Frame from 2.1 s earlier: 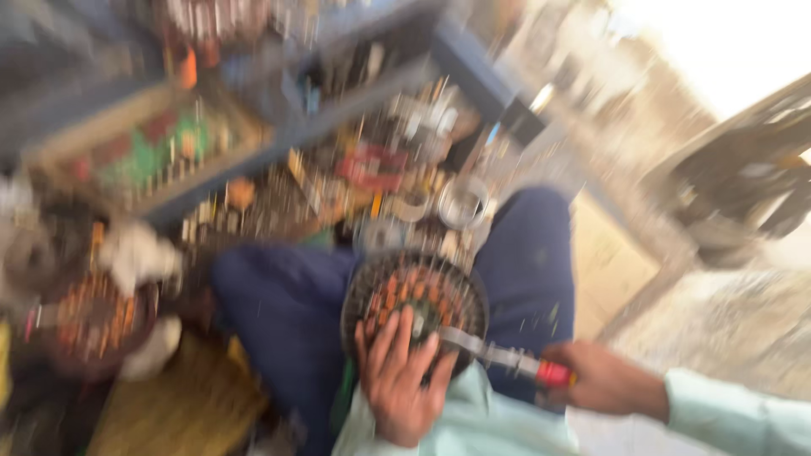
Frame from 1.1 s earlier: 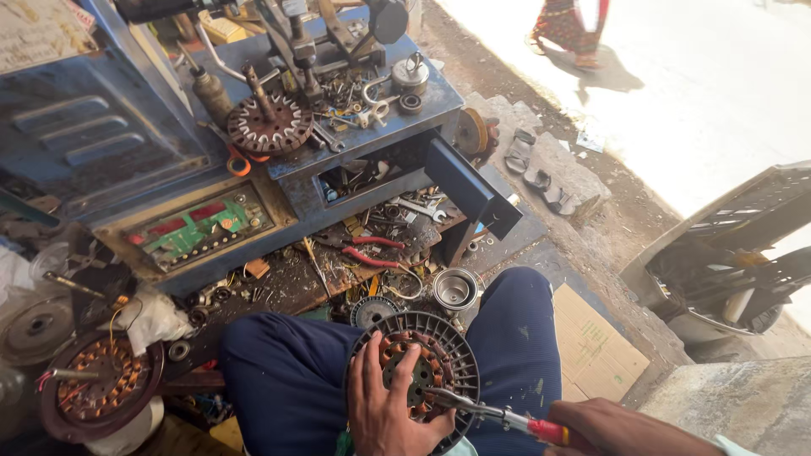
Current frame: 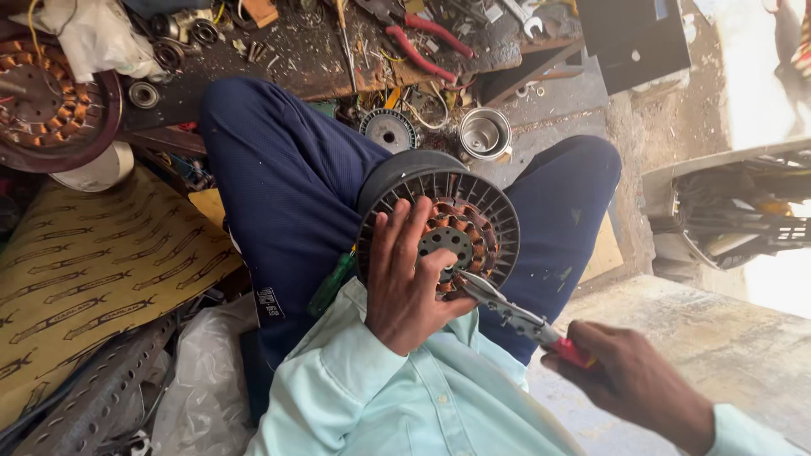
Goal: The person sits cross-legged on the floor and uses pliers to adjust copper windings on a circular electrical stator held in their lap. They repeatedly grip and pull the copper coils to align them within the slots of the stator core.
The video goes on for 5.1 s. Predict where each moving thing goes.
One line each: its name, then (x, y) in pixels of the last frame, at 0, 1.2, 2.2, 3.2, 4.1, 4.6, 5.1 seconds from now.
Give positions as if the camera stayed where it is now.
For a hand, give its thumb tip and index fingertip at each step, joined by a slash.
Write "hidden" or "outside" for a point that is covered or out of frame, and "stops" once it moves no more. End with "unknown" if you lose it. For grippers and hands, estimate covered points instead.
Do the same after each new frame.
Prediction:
metal pliers with red and yellow handles: (532, 327) (522, 330) (525, 334) (516, 325) (531, 264) (527, 274) (599, 251)
left hand: (481, 291)/(450, 249) (466, 300)/(453, 291) (467, 302)/(457, 286) (468, 297)/(454, 287) (467, 293)/(453, 274) (461, 299)/(441, 277) (452, 275)/(435, 273)
right hand: (548, 366)/(582, 361) (527, 364)/(542, 345) (533, 369)/(557, 361) (522, 353)/(518, 322) (529, 292)/(536, 277) (526, 299)/(541, 288) (575, 295)/(591, 264)

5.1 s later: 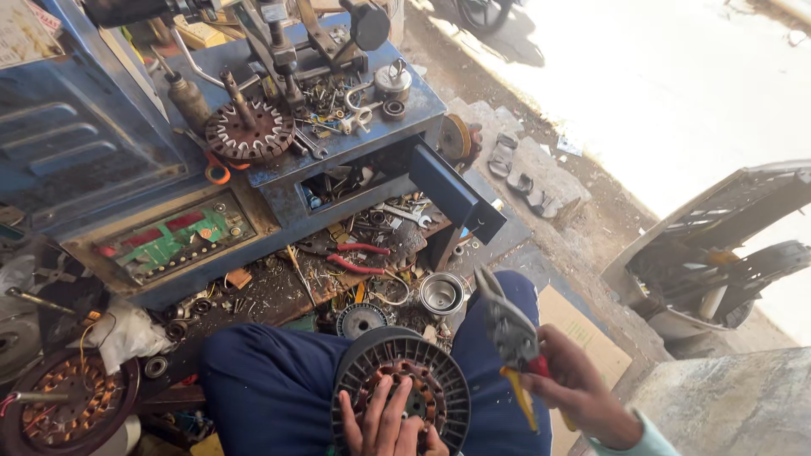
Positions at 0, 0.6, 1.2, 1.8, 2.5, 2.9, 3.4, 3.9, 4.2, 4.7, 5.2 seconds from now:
copper-wound stator in black finned housing: (402, 399) (399, 407) (390, 399) (387, 405) (389, 412) (398, 411) (402, 388) (396, 394) stops
metal pliers with red and yellow handles: (514, 339) (483, 369) (533, 444) (522, 416) (510, 410) (521, 406) (528, 387) (521, 368) (524, 412) (517, 413) (508, 401)
left hand: (427, 425)/(414, 431) outside/(416, 439) (441, 421)/(410, 397) outside/(409, 417) (432, 425)/(419, 423) (426, 429)/(404, 414) (455, 396)/(414, 348) (443, 416)/(398, 350) (420, 449)/(398, 356) (424, 445)/(404, 357) (425, 435)/(408, 363)
right hand: (522, 384)/(516, 352) (525, 410)/(502, 361) outside/(556, 436) (595, 452)/(543, 412) (569, 447)/(534, 413) (576, 444)/(541, 409) (575, 421)/(549, 383) (568, 411)/(547, 369) (595, 441)/(556, 407) (587, 442)/(539, 405) (563, 419)/(525, 389)

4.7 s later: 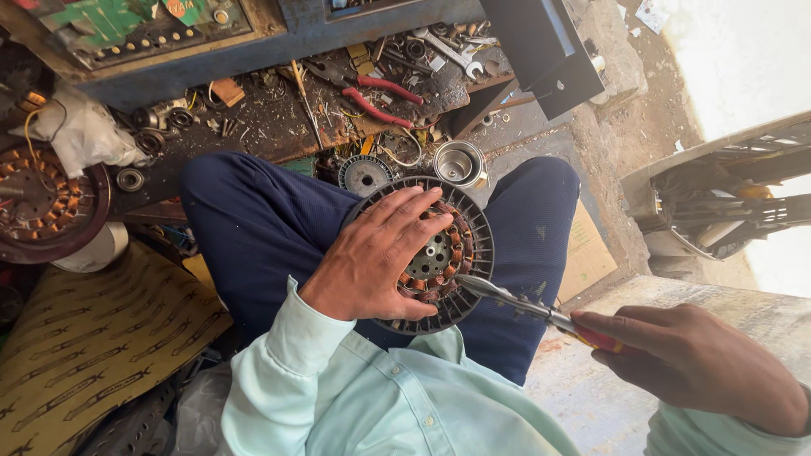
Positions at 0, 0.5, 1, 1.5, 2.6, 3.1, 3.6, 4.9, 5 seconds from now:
copper-wound stator in black finned housing: (419, 256) (421, 253) (418, 251) (415, 236) (423, 257) (420, 253) (417, 270) (422, 252) (421, 260)
metal pliers with red and yellow handles: (539, 312) (535, 298) (542, 310) (535, 301) (544, 321) (535, 315) (534, 320) (524, 326) (527, 328)
left hand: (432, 308)/(449, 215) (438, 300)/(451, 223) (438, 297)/(440, 234) (450, 282)/(448, 261) (440, 207)/(418, 169) (439, 198)/(407, 185) (441, 221)/(417, 205) (412, 329)/(436, 219) (428, 323)/(442, 220)
right hand: (605, 365)/(569, 314) (590, 336)/(563, 294) (591, 361)/(565, 316) (580, 361)/(561, 315) (603, 381)/(569, 327) (577, 390)/(566, 355) (587, 352)/(574, 328) (542, 363)/(547, 366) (536, 362)/(555, 373)

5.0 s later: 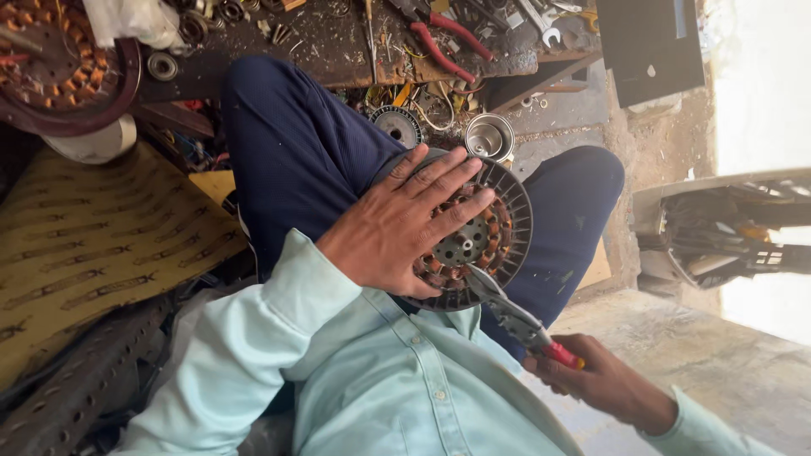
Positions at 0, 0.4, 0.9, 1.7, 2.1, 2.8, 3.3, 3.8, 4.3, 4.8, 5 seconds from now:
metal pliers with red and yellow handles: (526, 327) (529, 311) (540, 317) (541, 321) (534, 316) (526, 304) (535, 323) (528, 310) (494, 317) (510, 318) (512, 323)
left hand: (442, 297)/(496, 193) (469, 288)/(478, 166) (468, 285)/(476, 161) (460, 286)/(470, 163) (459, 287)/(477, 172) (465, 282)/(477, 172) (462, 286)/(472, 170) (465, 288)/(475, 174) (434, 216)/(451, 175) (446, 290)/(464, 173) (449, 296)/(464, 178)
right hand: (529, 361)/(541, 376) (525, 345)/(554, 363) (548, 357)/(569, 353) (581, 374)/(568, 343) (553, 351)/(545, 333) (529, 331)/(557, 353) (546, 367)/(562, 364) (534, 345)/(563, 320) (493, 357)/(519, 380) (517, 365)/(532, 349) (527, 366)/(528, 336)

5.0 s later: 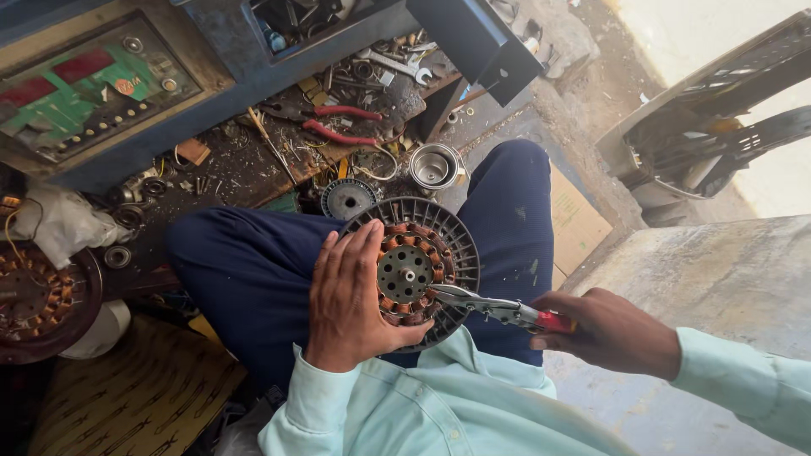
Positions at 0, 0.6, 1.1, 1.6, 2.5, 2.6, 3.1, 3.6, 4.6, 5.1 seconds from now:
metal pliers with red and yellow handles: (507, 310) (502, 307) (504, 310) (517, 304) (502, 294) (512, 267) (547, 295) (550, 292) (532, 275) (537, 272)
left hand: (428, 319)/(377, 223) (425, 310)/(377, 219) (427, 310)/(379, 223) (428, 311)/(381, 221) (432, 306)/(376, 214) (432, 309)/(379, 215) (424, 324)/(387, 209) (419, 325)/(389, 214) (426, 316)/(396, 220) (424, 320)/(385, 212)
right hand: (535, 345)/(529, 314) (520, 334)/(529, 308) (510, 342)/(549, 344) (542, 343)/(560, 322) (511, 322)/(506, 316) (525, 306)/(518, 299) (602, 327)/(599, 304) (602, 326)/(584, 291) (581, 292)/(569, 269) (602, 304)/(578, 274)

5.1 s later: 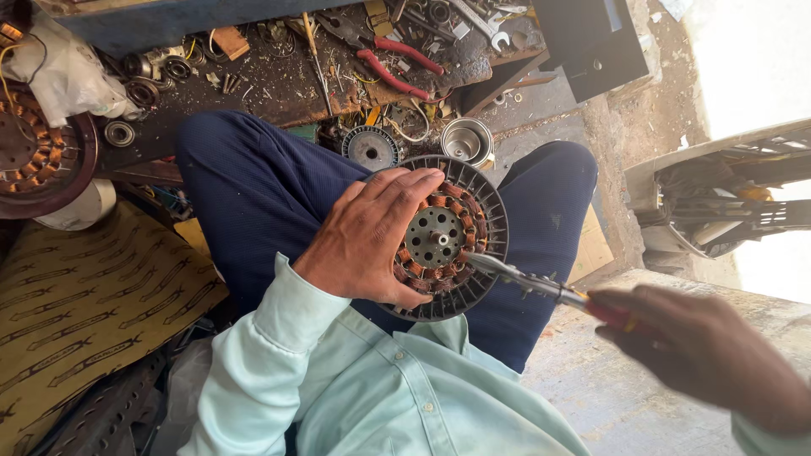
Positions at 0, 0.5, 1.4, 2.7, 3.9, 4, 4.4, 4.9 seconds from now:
metal pliers with red and yellow handles: (547, 288) (539, 289) (534, 285) (544, 298) (527, 287) (527, 289) (534, 291) (542, 297)
left hand: (427, 297)/(436, 173) (423, 296)/(440, 181) (417, 302)/(448, 189) (430, 291)/(449, 187) (428, 290)/(445, 182) (428, 289)/(447, 182) (424, 292)/(448, 187) (431, 290)/(441, 180)
right hand: (601, 339)/(588, 302) (583, 326)/(583, 297) (555, 319)/(553, 290) (555, 336)/(587, 321) (534, 315)/(543, 299) (535, 317)/(556, 322) (532, 317)/(567, 326) (574, 341)/(571, 316)

